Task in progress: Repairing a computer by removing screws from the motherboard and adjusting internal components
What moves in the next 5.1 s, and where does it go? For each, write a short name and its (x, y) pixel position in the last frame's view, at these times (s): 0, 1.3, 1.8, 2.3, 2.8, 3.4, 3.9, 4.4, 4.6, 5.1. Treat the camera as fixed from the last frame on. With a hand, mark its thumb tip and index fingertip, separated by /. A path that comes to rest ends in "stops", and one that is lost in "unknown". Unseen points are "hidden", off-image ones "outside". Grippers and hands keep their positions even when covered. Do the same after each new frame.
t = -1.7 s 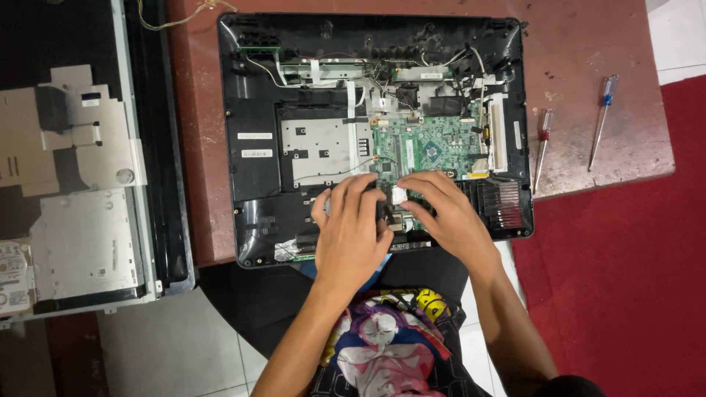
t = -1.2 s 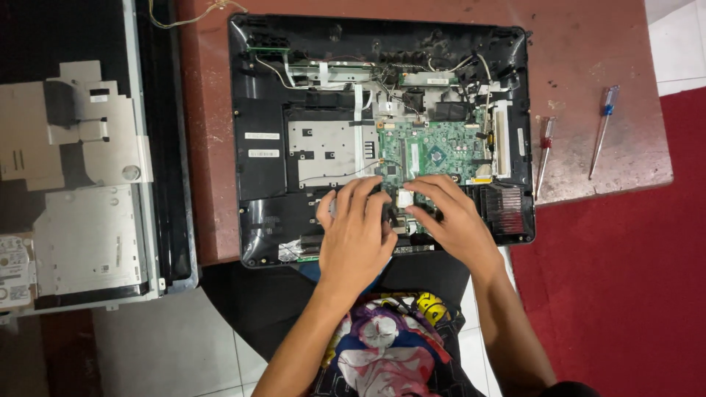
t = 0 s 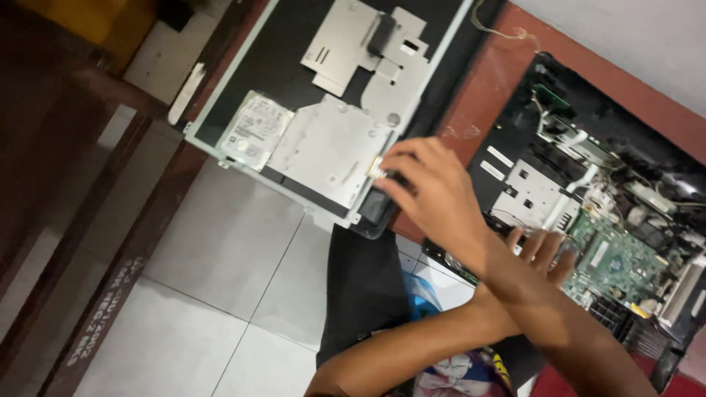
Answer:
small white wireless card: (377, 169) (365, 137) stops
green RAM stick: (599, 254) (599, 254) (599, 254) (599, 254) (599, 254) (597, 248) (633, 261) (460, 242) (375, 211) (342, 183)
left hand: (564, 282)/(566, 260) (551, 291)/(577, 256) (580, 291)/(619, 271) (570, 280)/(595, 260) (570, 280)/(597, 258) (565, 281)/(598, 258) (559, 293)/(591, 259) (584, 266)/(589, 260) (583, 273)/(588, 262) (584, 274)/(580, 262)
right hand: (378, 180)/(384, 172) (606, 342)/(605, 332) (634, 320)/(631, 304) (620, 292)/(605, 275) (618, 294)/(604, 277) (603, 259)/(622, 245) (642, 273)/(641, 265) (457, 273)/(469, 253) (368, 251)/(374, 219) (349, 212)/(342, 181)

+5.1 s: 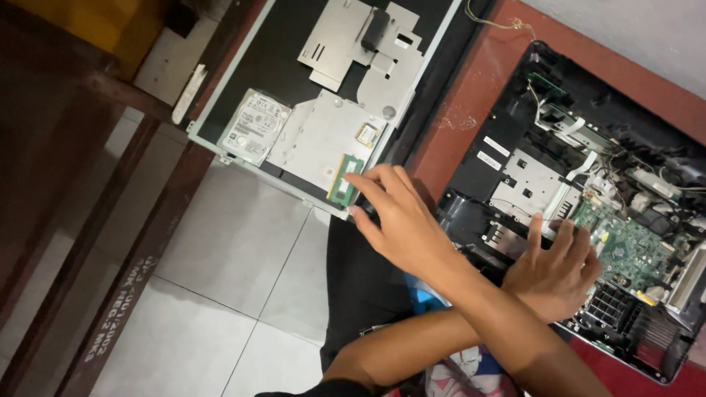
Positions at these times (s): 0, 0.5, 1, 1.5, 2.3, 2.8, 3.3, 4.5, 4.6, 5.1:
black cable with yellow tag: (646, 299) (646, 299) (646, 299) (646, 299) (646, 299) (658, 300) (682, 312) outside outside (700, 307)
left hand: (592, 268)/(588, 255) (591, 263)/(591, 254) (576, 284)/(609, 247) (588, 278)/(623, 251) (587, 272)/(621, 256) (586, 273)/(622, 255) (583, 274)/(624, 255) (569, 263)/(604, 253) (564, 269)/(602, 252) (583, 280)/(609, 258)
right hand: (353, 209)/(346, 178) (369, 215)/(344, 182) (529, 308)/(522, 281) (627, 313)/(638, 300) (690, 298)/outside (687, 297)/(694, 298) outside outside (705, 301)/outside (694, 298)/outside

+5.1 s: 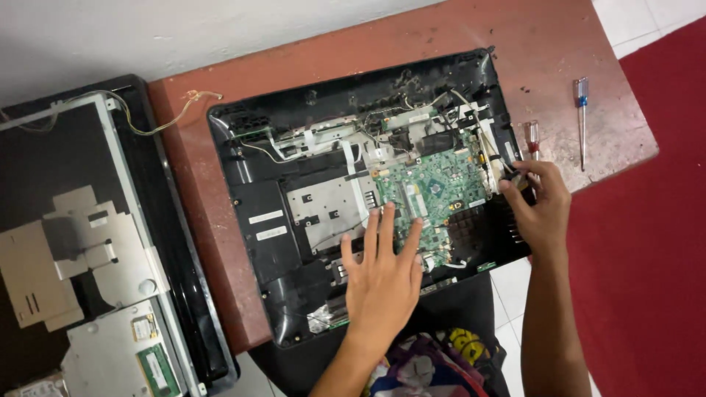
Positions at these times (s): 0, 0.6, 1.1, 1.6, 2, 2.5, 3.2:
left hand: (419, 257)/(420, 222) (413, 255)/(417, 228) (409, 254)/(415, 227) (409, 255)/(417, 227) (406, 254)/(416, 224) (348, 272)/(339, 230) (404, 277)/(407, 247)
right hand: (506, 180)/(516, 167) (421, 227)/(406, 204) (421, 222)/(406, 197) (430, 213)/(410, 195) stops

